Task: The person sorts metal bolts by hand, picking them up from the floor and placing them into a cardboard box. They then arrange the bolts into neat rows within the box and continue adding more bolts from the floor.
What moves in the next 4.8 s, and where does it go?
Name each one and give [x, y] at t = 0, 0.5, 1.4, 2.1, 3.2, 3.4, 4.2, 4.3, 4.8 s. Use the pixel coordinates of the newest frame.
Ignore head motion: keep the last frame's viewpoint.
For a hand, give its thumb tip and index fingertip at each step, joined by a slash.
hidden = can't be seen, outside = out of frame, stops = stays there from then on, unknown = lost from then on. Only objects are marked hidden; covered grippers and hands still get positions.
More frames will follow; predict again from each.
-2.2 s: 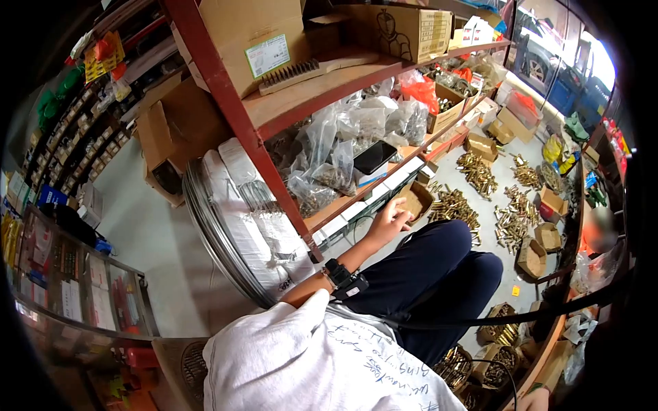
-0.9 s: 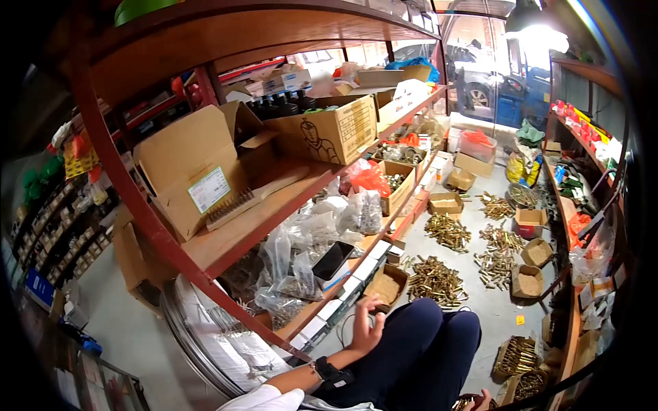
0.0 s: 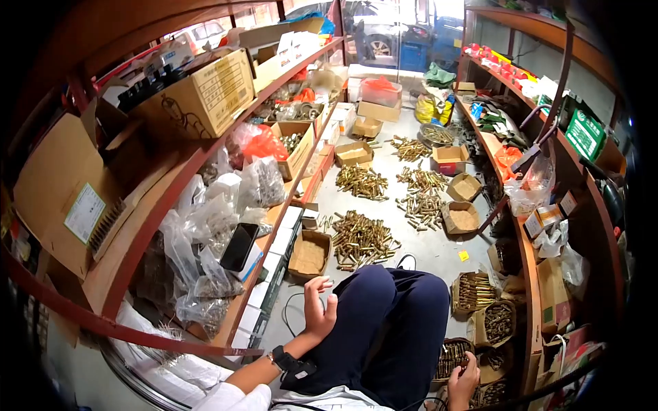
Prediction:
shallow brown cardboard box: [309, 255] [309, 255] [309, 255] [309, 255] [309, 255] [311, 251] [389, 206] [410, 211] [409, 247]
left hand: [334, 292]/[326, 276] [333, 291]/[326, 276] [343, 290]/[339, 275] [353, 289]/[348, 276] [318, 279]/[316, 265] [313, 283]/[313, 269] [388, 238]/[391, 235] [404, 237]/[406, 236] [413, 269]/[414, 269]
right hand: [461, 367]/[469, 351] [458, 363]/[465, 346] [464, 372]/[471, 357] [463, 370]/[470, 361] [479, 344]/[483, 329] [485, 326]/[484, 314] [481, 303]/[481, 289] [481, 288]/[480, 271] [422, 277]/[421, 267]

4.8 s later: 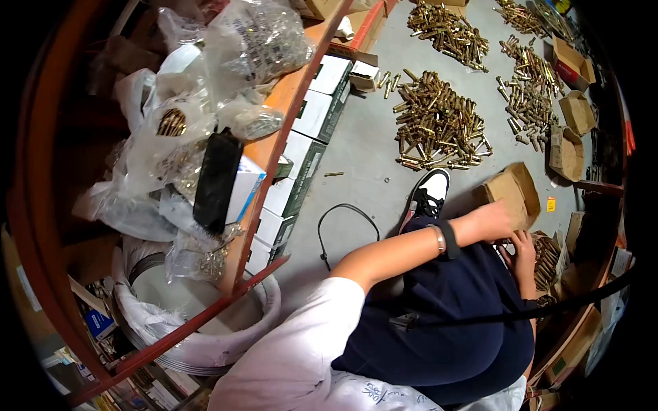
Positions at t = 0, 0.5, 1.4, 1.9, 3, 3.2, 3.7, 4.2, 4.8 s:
shallow brown cardboard box: [511, 198] [504, 202] [494, 204] [492, 212] [491, 215] [489, 216] [481, 215] stops
brass-colored bolt: hidden hidden [462, 165] [462, 167] [485, 192] [482, 192] [478, 188] [478, 196] [485, 197]
left hand: [500, 231]/[501, 230] [392, 195]/[392, 171] [434, 182]/[442, 168] [462, 169]/[460, 162] [483, 197]/[480, 185] [476, 198]/[474, 190] [466, 201]/[463, 192] [452, 164]/[451, 157] [444, 169]/[444, 163]
right hand: [505, 246]/[510, 232] [499, 245]/[500, 232] [496, 247]/[493, 235] [497, 248]/[494, 244] [483, 189]/[484, 190] [483, 189]/[482, 192] [480, 182]/[479, 189] [480, 195]/[481, 195] [483, 195]/[489, 199]

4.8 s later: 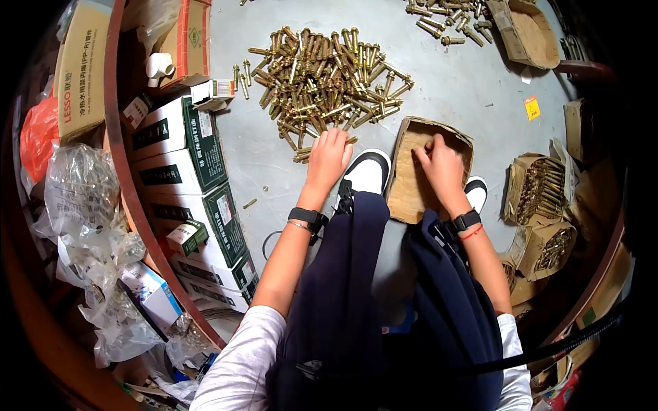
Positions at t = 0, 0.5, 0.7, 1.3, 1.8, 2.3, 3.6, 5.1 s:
shallow brown cardboard box: [429, 172] [429, 172] [429, 172] [429, 172] [430, 171] [435, 155] [433, 157] [435, 173]
brass-colored bolt: [427, 148] [427, 160] [425, 183] [422, 199] [432, 190] [442, 180] [413, 127] [412, 139]
brass-colored bolt: [349, 142] [360, 146] [414, 177] [415, 203] hidden hidden [409, 150] [416, 141]
left hand: [351, 144]/[346, 136] [364, 149]/[361, 139] [410, 180]/[411, 170] [404, 199]/[405, 196] [408, 198]/[408, 195] [421, 178]/[418, 177] [416, 127]/[392, 102] [407, 144]/[402, 130]
right hand: [423, 147]/[434, 148] [439, 161]/[436, 154] [439, 183]/[437, 179] [433, 204]/[433, 204] [467, 165]/[474, 165] [468, 150]/[477, 143] [403, 155]/[412, 150] [408, 151]/[424, 145]

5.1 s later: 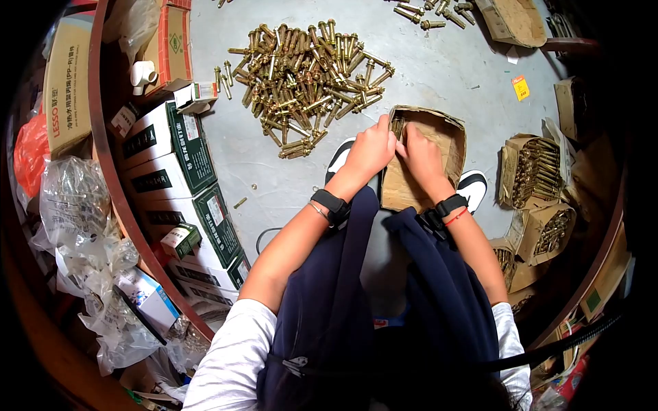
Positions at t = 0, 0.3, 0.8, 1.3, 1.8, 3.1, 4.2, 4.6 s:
brass-colored bolt: [347, 110] [347, 110] [347, 110] [347, 110] [347, 110] [348, 115] [408, 123] [407, 127]
brass-colored bolt: [367, 104] [367, 104] [367, 104] [367, 104] [367, 104] [367, 104] [369, 102] [375, 128]
left hand: [391, 131]/[385, 118] [391, 130]/[385, 118] [391, 131]/[385, 120] [391, 139]/[381, 122] [390, 133]/[382, 120] [350, 116]/[341, 116] [366, 110]/[357, 101] [370, 130]/[358, 128]
right hand: [394, 139]/[409, 132] [397, 140]/[412, 129] [401, 125]/[409, 128] [408, 129]/[416, 134] [395, 139]/[409, 126] [418, 131]/[421, 120] [406, 127]/[416, 123] [405, 131]/[411, 120]

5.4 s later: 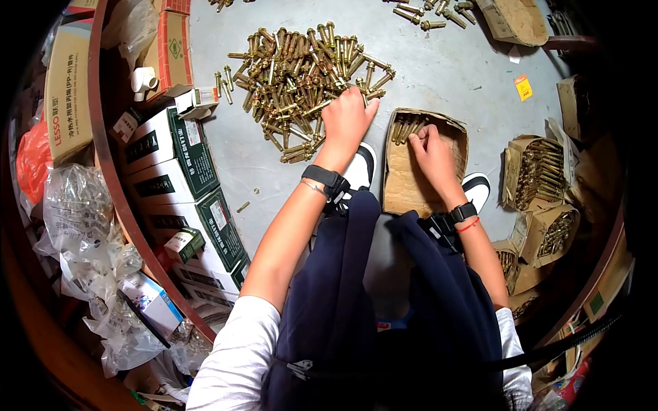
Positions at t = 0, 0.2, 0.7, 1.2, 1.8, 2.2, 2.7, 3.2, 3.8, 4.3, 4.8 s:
pair of brass-colored bolts: [371, 96] [373, 97] [372, 113] [433, 145] [430, 129] [431, 130] [428, 131] [430, 127] [429, 126] [434, 134] [431, 128]
left hand: [377, 100]/[355, 101] [371, 100]/[355, 99] [370, 116]/[366, 130] [422, 168]/[414, 157] [408, 159]/[412, 151] [408, 153]/[411, 144] [410, 154]/[417, 145] [410, 143]/[414, 138] [411, 142]/[415, 132] [412, 137]/[413, 126] [390, 86]/[372, 83]
right hand: [414, 133]/[424, 133] [416, 131]/[425, 131] [422, 131]/[429, 132] [424, 143]/[426, 147] [427, 129]/[436, 128] [431, 129]/[440, 137] [434, 132]/[443, 133] [424, 140]/[437, 118] [427, 143]/[436, 120] [430, 138]/[442, 122] [440, 131]/[443, 123]

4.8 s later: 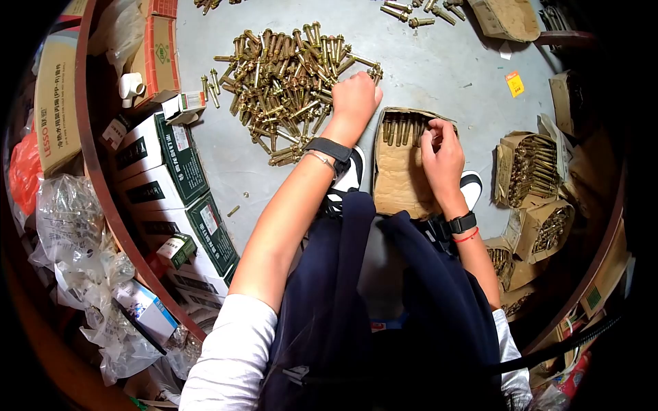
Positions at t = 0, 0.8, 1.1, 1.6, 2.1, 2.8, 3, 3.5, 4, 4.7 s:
pair of brass-colored bolts: [374, 76] [441, 147] [439, 133] [435, 129] [434, 127] [433, 130] [434, 132] [437, 132] [435, 132] [431, 132]
left hand: [378, 86]/[360, 83] [434, 161]/[427, 157] [418, 151]/[420, 143] [415, 153]/[423, 137] [415, 160]/[425, 140] [413, 162]/[426, 144] [414, 149]/[426, 125] [418, 136]/[423, 122] [427, 134]/[435, 118] [370, 64]/[368, 59]
right hand: [429, 131]/[433, 122] [437, 146]/[430, 144] [436, 132]/[438, 136] [434, 133]/[440, 130] [430, 147]/[435, 125] [431, 147]/[434, 137] [432, 153]/[435, 147] [431, 156]/[433, 145] [437, 146]/[439, 132] [439, 146]/[437, 134]

